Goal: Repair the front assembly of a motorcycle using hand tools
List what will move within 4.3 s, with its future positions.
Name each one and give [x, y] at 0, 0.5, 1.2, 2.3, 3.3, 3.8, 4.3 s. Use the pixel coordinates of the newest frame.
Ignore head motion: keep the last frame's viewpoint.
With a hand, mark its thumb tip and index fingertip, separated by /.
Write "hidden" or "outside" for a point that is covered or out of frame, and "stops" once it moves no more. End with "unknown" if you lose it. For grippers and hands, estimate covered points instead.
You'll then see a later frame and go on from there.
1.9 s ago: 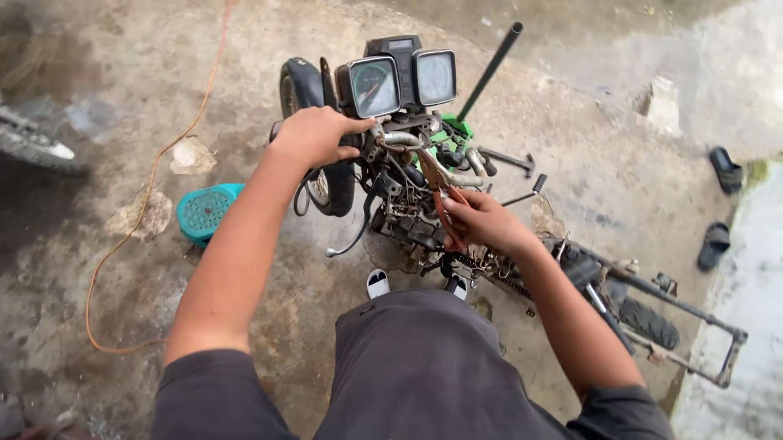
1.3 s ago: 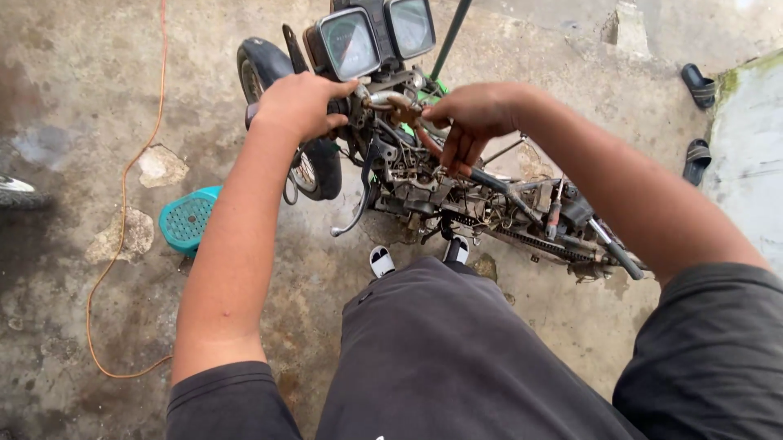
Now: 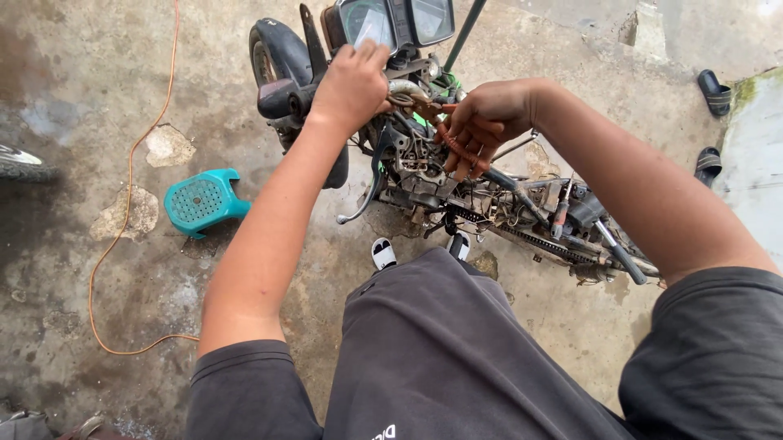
rusty pliers with orange handles: [445, 125] [449, 116] [421, 114] [443, 89] [429, 108] [446, 85] [424, 115]
left hand: [389, 110]/[362, 93] [387, 99]/[392, 102] [394, 88]/[378, 95] [401, 77]/[394, 77] [412, 79]/[392, 89] [413, 83]/[401, 83] [411, 84]/[394, 95]
right hand: [453, 128]/[449, 151] [467, 122]/[454, 140] [424, 146]/[413, 138] [468, 108]/[450, 126] [442, 145]/[430, 136] [464, 91]/[460, 106] [428, 140]/[421, 134]

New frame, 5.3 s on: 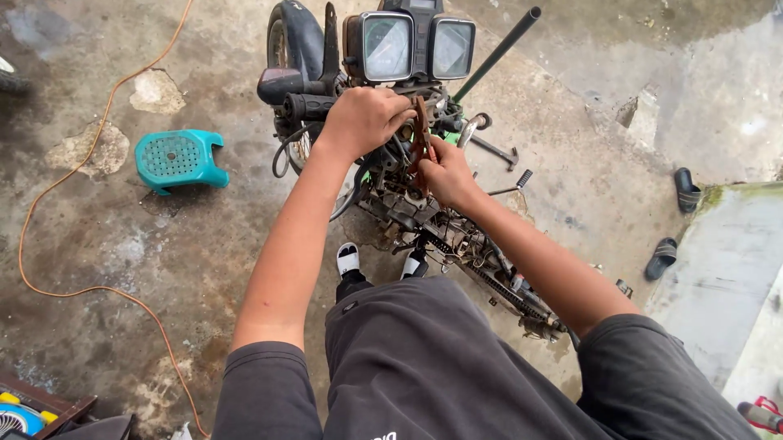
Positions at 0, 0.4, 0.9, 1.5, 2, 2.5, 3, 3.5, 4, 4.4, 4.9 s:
rusty pliers with orange handles: [423, 139] [442, 134] [447, 129] [422, 135] [448, 132] [426, 132] [449, 127] [441, 120] [430, 138] [440, 138] [449, 121]
right hand: [423, 168]/[411, 164] [446, 132]/[438, 153] [455, 142]/[452, 159] [411, 161]/[409, 161] [457, 140]/[449, 158] [430, 157]/[426, 160] [460, 128]/[452, 156] [468, 140]/[461, 151] [426, 174]/[433, 167] [449, 158]/[441, 172] [463, 124]/[453, 149]

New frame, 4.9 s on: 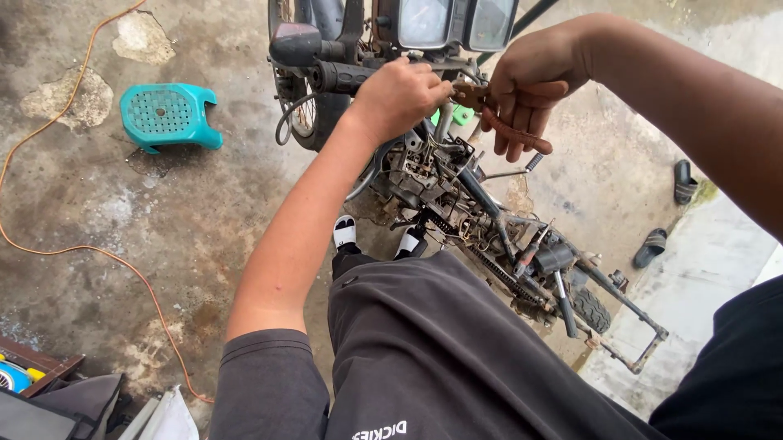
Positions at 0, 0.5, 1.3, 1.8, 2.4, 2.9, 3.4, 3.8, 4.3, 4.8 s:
rusty pliers with orange handles: [492, 106] [471, 127] [517, 103] [470, 91] [450, 113] [463, 86] [456, 114] [505, 240] [537, 229] [474, 155]
left hand: [435, 94]/[438, 95] [445, 101]/[443, 95] [445, 102]/[437, 96] [442, 107]/[434, 100] [438, 103]/[432, 101] [448, 113]/[437, 108] [441, 103]/[435, 100] [450, 97]/[441, 96] stops
right hand: [510, 111]/[490, 136] [468, 159]/[470, 161] [496, 119]/[530, 126] [465, 113]/[483, 100] [451, 114]/[462, 108] [454, 114]/[474, 115] [455, 118]/[446, 102] [492, 241]/[489, 230] [517, 219]/[539, 240] [491, 185]/[474, 157]

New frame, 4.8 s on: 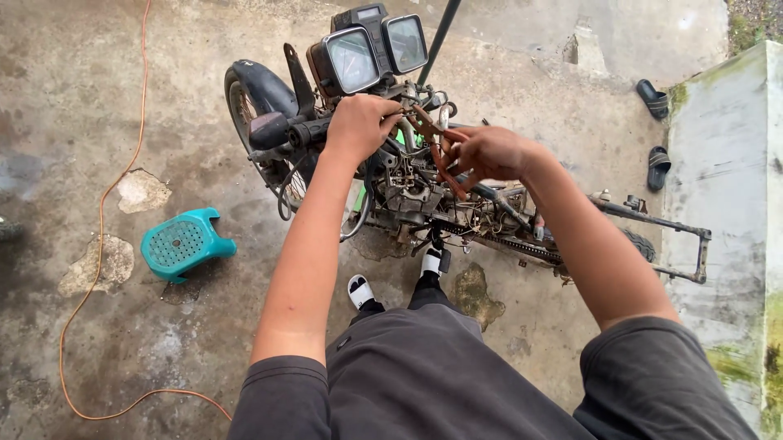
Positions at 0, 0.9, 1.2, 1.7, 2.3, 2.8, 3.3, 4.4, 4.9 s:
rusty pliers with orange handles: [439, 144] [429, 140] [411, 144] [411, 143] [419, 141] [431, 139] [411, 148] [433, 147] [426, 145]
right hand: [464, 160]/[440, 146] [442, 170]/[434, 158] [425, 189]/[414, 173] [424, 188]/[413, 180] [443, 175]/[428, 176] [448, 162]/[432, 169] [420, 186]/[406, 175] [449, 166]/[435, 168] [444, 174]/[428, 172]

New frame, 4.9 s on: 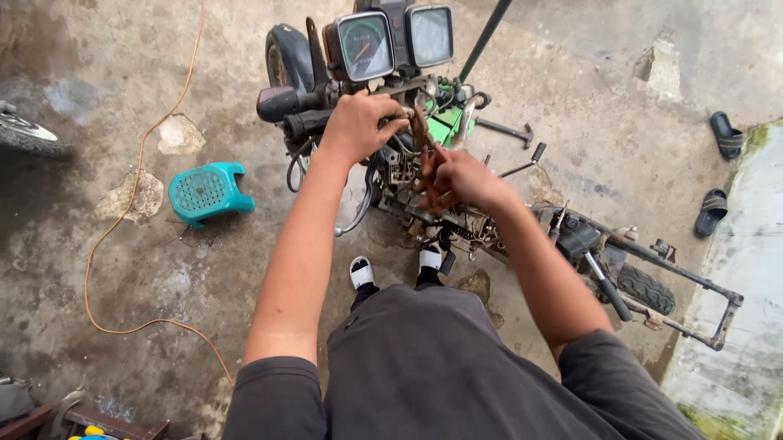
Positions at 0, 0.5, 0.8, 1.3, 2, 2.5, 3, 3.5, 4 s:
rusty pliers with orange handles: [427, 149] [412, 149] [439, 150] [419, 156] [426, 152] [425, 152] [443, 136] [413, 153] [459, 133]
right hand: [440, 182]/[425, 177] [411, 181]/[400, 170] [449, 173]/[440, 171] [426, 192]/[413, 182] [435, 197]/[419, 187] [428, 188]/[420, 183] [458, 149]/[453, 150] [411, 186]/[400, 178] [475, 147]/[470, 152]

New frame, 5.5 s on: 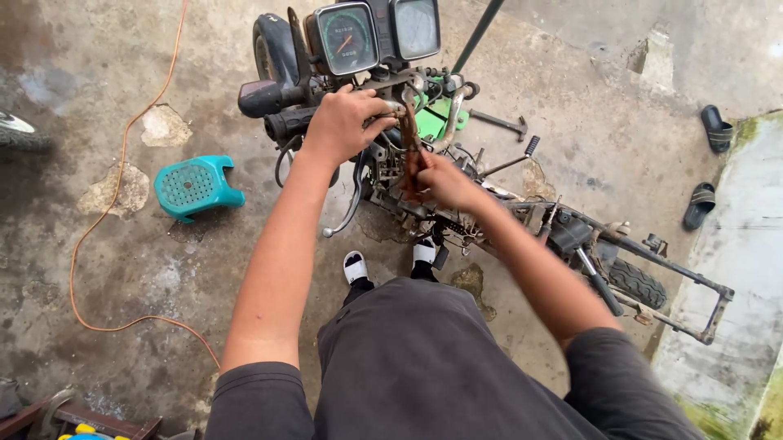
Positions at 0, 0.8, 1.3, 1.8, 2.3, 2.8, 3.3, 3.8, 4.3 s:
rusty pliers with orange handles: [412, 149] [403, 154] [433, 147] [410, 152] [440, 136] [405, 160] [435, 154] [436, 157] [412, 160]
left hand: [395, 122]/[390, 109] [396, 131]/[393, 123] [404, 127]/[399, 119] [396, 126]/[394, 119] [403, 129]/[399, 122] [399, 130]/[392, 127] [406, 128]/[397, 124] [403, 132]/[392, 126] [403, 135]/[392, 131]
right hand: [416, 180]/[410, 181] [397, 179]/[396, 177] [448, 169]/[443, 177] [414, 183]/[408, 181] [449, 149]/[440, 165] [406, 195]/[394, 181] [447, 181]/[431, 163] [459, 155]/[427, 156] [403, 187]/[393, 165]

